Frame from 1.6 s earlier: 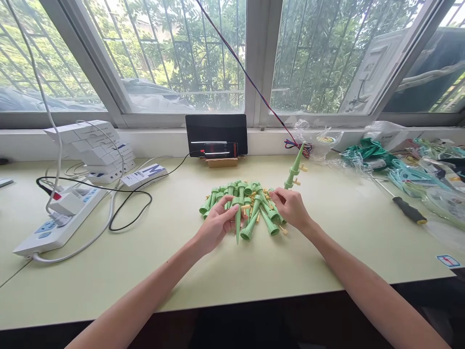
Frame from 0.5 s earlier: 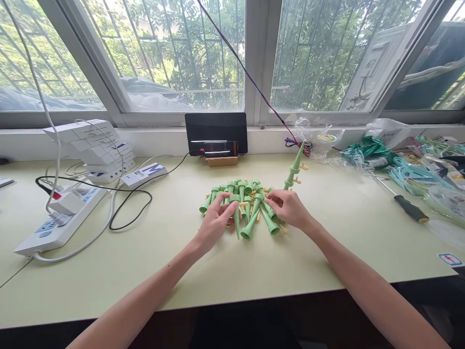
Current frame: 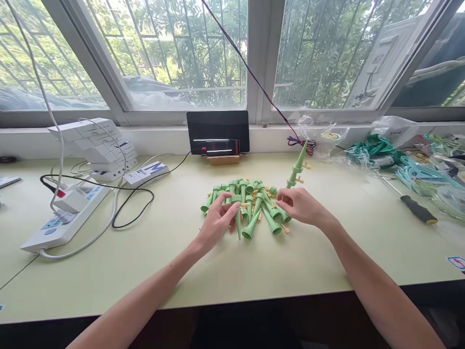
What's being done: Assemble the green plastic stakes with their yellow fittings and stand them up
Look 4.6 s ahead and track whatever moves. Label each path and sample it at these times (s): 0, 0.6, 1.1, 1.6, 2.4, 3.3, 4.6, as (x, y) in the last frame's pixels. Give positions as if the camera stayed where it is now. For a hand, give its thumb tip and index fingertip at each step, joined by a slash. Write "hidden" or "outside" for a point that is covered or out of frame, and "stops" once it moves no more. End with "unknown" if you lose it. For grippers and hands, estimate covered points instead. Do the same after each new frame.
green plastic stake with yellow valve: (238, 215) (257, 242) (259, 242) stops
left hand: (240, 203)/(237, 202) (259, 231)/(258, 228) (256, 227)/(258, 227) (243, 212)/(243, 218) (248, 218)/(241, 231) (243, 209)/(242, 218) (257, 229)/(260, 227)
right hand: (279, 203)/(282, 207) (277, 199)/(280, 205) (274, 199)/(278, 205) (276, 196)/(279, 202) (287, 224)/(292, 232) (254, 206)/(253, 209) (262, 196)/(256, 197)

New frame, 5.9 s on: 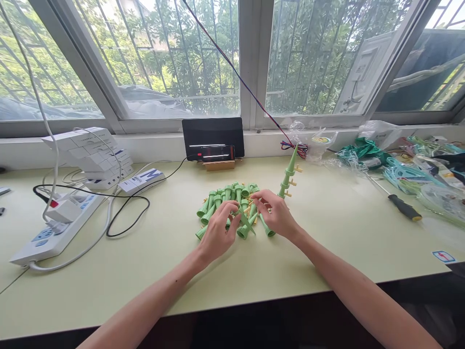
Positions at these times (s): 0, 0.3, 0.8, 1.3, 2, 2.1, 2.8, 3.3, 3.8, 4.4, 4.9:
small yellow screw fitting: hidden hidden hidden (251, 201) (252, 200) (254, 199) (249, 206) (247, 208) stops
left hand: (239, 216)/(239, 217) (239, 216)/(240, 217) (239, 216)/(240, 217) (240, 216)/(240, 217) (238, 215)/(240, 216) (238, 215)/(240, 216) (238, 215)/(241, 216) (238, 213)/(239, 211) (239, 208)/(238, 206) (237, 207)/(237, 210) (239, 209)/(237, 206)
right hand: (256, 201)/(250, 201) (256, 201)/(250, 201) (256, 202)/(250, 203) (255, 202)/(252, 206) (256, 201)/(254, 207) (256, 200)/(254, 206) (251, 207)/(249, 208) (249, 209)/(248, 209) (247, 213)/(247, 212) stops

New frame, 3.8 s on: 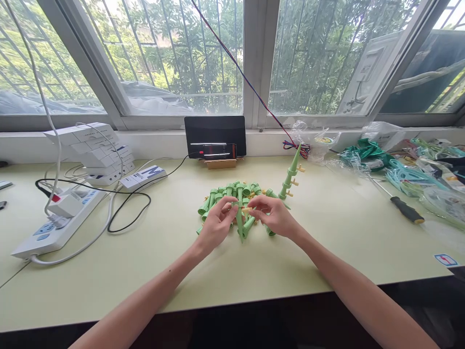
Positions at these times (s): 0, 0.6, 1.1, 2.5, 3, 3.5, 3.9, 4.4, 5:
left hand: (240, 206)/(240, 205) (239, 205)/(239, 208) (241, 208)/(238, 204) (245, 214)/(239, 205) (246, 215)/(240, 206) (244, 211)/(238, 204) stops

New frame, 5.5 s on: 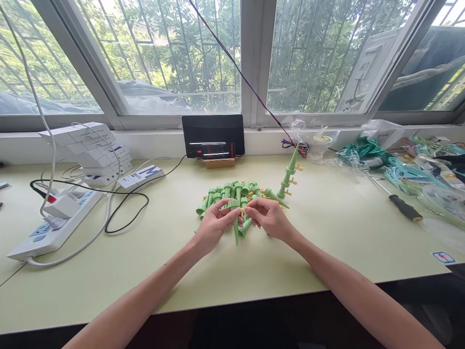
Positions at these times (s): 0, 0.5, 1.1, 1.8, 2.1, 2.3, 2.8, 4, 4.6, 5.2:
left hand: (239, 210)/(237, 203) (239, 209)/(237, 206) (240, 211)/(238, 204) (242, 214)/(239, 206) (242, 212)/(239, 205) (240, 210)/(237, 203) (241, 211)/(239, 208) (242, 215)/(239, 206) (244, 216)/(238, 206) (245, 218)/(239, 207)
right hand: (245, 211)/(247, 215) (246, 210)/(245, 211) (245, 213)/(247, 214) (246, 209)/(251, 217) (246, 208)/(249, 216) (246, 212)/(245, 211) (247, 215)/(251, 221) stops

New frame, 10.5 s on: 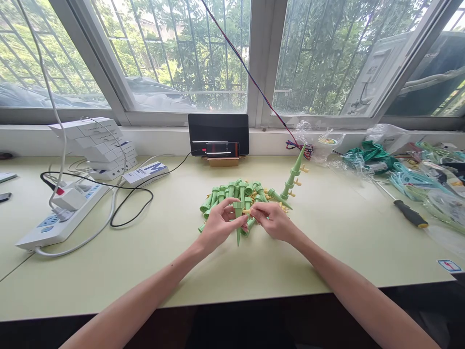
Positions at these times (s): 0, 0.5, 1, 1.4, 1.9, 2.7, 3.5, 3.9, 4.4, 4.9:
green plastic stake with yellow valve: (238, 219) (237, 219) (238, 218) (239, 218) (239, 213) (249, 208) (291, 189) (296, 193) (293, 196) (292, 197)
left hand: (250, 217)/(243, 205) (248, 216)/(242, 204) (249, 216)/(243, 204) (247, 212)/(242, 205) (238, 200)/(239, 210) (247, 207)/(245, 227) (251, 217)/(248, 231) stops
right hand: (252, 210)/(258, 222) (250, 212)/(249, 215) (252, 212)/(252, 218) (251, 210)/(250, 215) (250, 210)/(248, 207) (250, 212)/(251, 214) (286, 196)/(289, 200) (294, 197)/(295, 200) (290, 199)/(291, 203) (296, 194)/(295, 200)

